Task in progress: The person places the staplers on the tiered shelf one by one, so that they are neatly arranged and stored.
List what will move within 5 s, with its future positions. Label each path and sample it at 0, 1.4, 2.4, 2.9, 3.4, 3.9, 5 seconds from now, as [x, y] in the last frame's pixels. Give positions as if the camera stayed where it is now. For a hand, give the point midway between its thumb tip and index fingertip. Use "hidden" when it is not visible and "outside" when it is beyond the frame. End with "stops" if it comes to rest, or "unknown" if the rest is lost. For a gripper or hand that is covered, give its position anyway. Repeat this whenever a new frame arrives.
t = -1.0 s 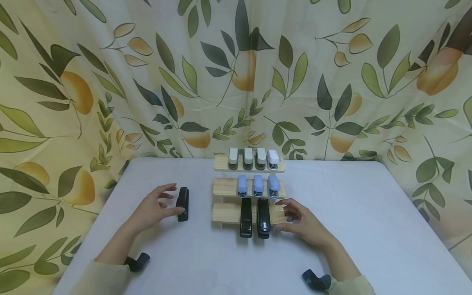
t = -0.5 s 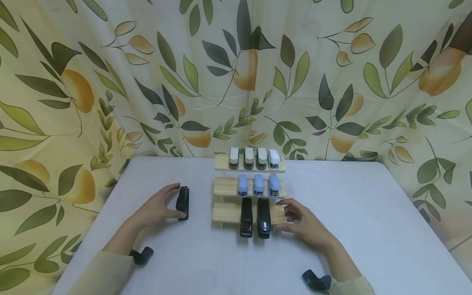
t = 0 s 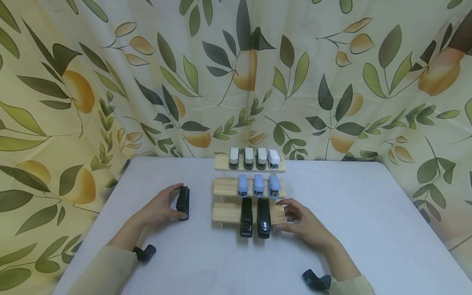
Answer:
black stapler: [183, 202] [184, 203] [191, 209] [198, 213] [206, 217] [216, 221] [227, 223]
left hand: [194, 199] [197, 198] [206, 205] [214, 209] [221, 213] [231, 217] [241, 218]

